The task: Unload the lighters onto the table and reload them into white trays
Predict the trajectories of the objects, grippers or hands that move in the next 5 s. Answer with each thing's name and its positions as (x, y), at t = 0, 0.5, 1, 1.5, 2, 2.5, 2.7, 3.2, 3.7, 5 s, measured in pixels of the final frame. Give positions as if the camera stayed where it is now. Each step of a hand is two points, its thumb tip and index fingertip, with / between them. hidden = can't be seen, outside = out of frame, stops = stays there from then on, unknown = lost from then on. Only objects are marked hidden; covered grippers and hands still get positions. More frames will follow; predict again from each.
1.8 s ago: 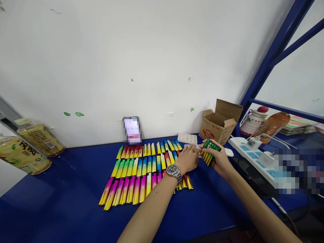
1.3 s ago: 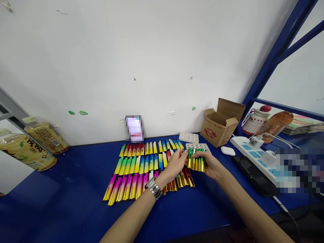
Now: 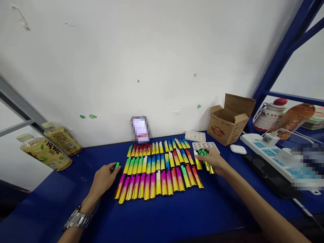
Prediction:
white plastic lighter tray: (205, 148) (205, 148) (205, 148) (205, 148) (205, 148) (205, 148) (205, 148) (205, 148) (205, 148) (214, 150)
bunch of green-gold lighters: (205, 160) (198, 152) (208, 160) (203, 167) (205, 169) (205, 168) (207, 166) (203, 164) stops
green-gold lighter: (116, 167) (122, 169) stops
right hand: (195, 157)/(198, 152) (192, 149)/(192, 148) (200, 157)/(200, 156) (197, 159)/(196, 160) (198, 154)/(199, 152) (209, 170)/(211, 162) (213, 167)/(210, 159) (198, 170)/(196, 162) (200, 173)/(200, 160) (215, 159)/(213, 155)

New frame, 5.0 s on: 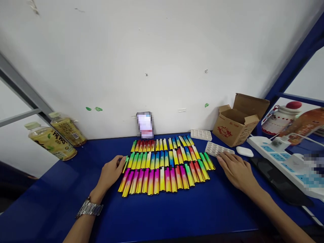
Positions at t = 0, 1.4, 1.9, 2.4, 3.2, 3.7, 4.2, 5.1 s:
white plastic lighter tray: (219, 150) (221, 151) (205, 146) (205, 143) stops
green-gold lighter: (126, 163) (125, 162) (123, 160) (149, 152) (189, 148) (195, 152) (195, 153) (204, 135)
left hand: (125, 157)/(125, 159) (128, 160)/(123, 165) (126, 158)/(123, 161) (151, 154)/(149, 156) (165, 162)/(171, 157) (167, 163)/(172, 159) stops
right hand: (220, 159)/(217, 155) (223, 158)/(223, 158) (209, 152)/(206, 149) (185, 155)/(180, 153) (186, 150)/(185, 151) (193, 144)/(197, 158) (192, 145)/(197, 159) (205, 131)/(203, 134)

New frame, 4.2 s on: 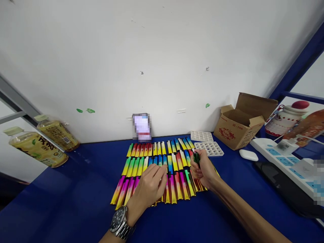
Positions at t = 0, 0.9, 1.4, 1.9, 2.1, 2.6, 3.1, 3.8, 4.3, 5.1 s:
white plastic lighter tray: (209, 149) (209, 149) (209, 149) (209, 149) (209, 149) (209, 149) (202, 155) (193, 159) (197, 160) (201, 158)
green-gold lighter: (196, 159) (207, 138) (198, 138) (198, 140) (197, 140) (197, 141) (193, 142) (186, 145) stops
silver-gold lighter: hidden (183, 159) (183, 159) (183, 159) (183, 159) (183, 159) (183, 159) (183, 159) (183, 159) (174, 160)
left hand: (165, 172)/(172, 167) (166, 171)/(171, 168) (166, 171)/(171, 169) (166, 172)/(171, 169) (166, 172)/(171, 169) (165, 171)/(170, 169) (143, 156)/(146, 155) (125, 157)/(124, 155) stops
right hand: (194, 150)/(199, 166) (207, 134)/(205, 137) (199, 137)/(197, 137) (200, 138)/(201, 144) (199, 139)/(203, 145) (198, 140)/(197, 142) (193, 141)/(194, 145) (185, 146)/(191, 150) (185, 146)/(187, 150) (175, 159)/(178, 163)

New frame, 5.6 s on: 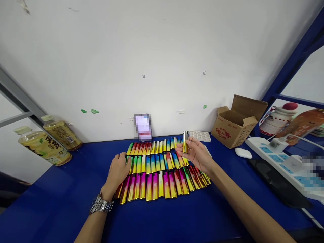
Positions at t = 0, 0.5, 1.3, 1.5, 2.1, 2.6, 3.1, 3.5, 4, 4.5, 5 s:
silver-gold lighter: (185, 142) (191, 151) (191, 153) (191, 153) (193, 142) (189, 144) stops
red-gold lighter: (170, 161) (170, 161) (170, 161) (170, 161) (170, 161) (170, 161) (170, 161) (170, 161) (170, 161) (169, 160) (173, 152)
left hand: (129, 155)/(127, 154) (129, 155)/(128, 155) (129, 155)/(128, 154) (129, 155)/(128, 154) (129, 155)/(128, 154) (130, 155)/(128, 154) (130, 155)/(128, 154) (133, 148)/(136, 143) (126, 132)/(133, 120) (120, 150)/(122, 148) (121, 150)/(123, 149)
right hand: (184, 141)/(186, 143) (189, 141)/(189, 155) (190, 148)/(194, 159) (189, 147)/(194, 159) (195, 141)/(193, 140) (191, 143)/(189, 143) (191, 144)/(189, 147) (189, 145)/(191, 148) (190, 143)/(193, 146) (171, 157)/(176, 160) (173, 154)/(174, 158)

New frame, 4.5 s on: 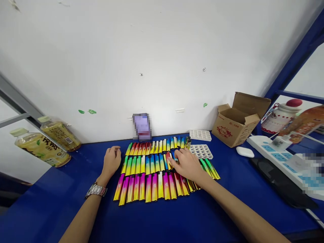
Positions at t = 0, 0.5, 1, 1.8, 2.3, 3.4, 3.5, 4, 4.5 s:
red-gold lighter: (169, 160) (172, 152) (186, 152) (188, 153) (193, 145) (190, 146) stops
right hand: (171, 157)/(176, 160) (173, 154)/(174, 158) (184, 143)/(186, 158) (185, 145)/(189, 159) (195, 136)/(192, 144) (192, 145)/(194, 150) (190, 146)/(196, 153) (169, 157)/(172, 155) (171, 154)/(171, 153)

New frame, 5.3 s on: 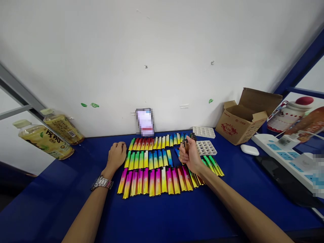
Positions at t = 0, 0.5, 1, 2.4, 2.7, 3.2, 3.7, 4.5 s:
silver-gold lighter: (185, 146) (186, 146) (186, 147) (195, 144) stops
blue-gold lighter: (178, 154) (178, 154) (178, 154) (178, 154) (178, 154) (176, 155) (178, 146) (182, 150)
right hand: (185, 136)/(186, 152) (185, 138)/(188, 153) (184, 142)/(187, 153) (198, 142)/(198, 146) (197, 142)/(202, 145) (176, 157)/(181, 161) (175, 149)/(180, 150) (181, 141)/(184, 155)

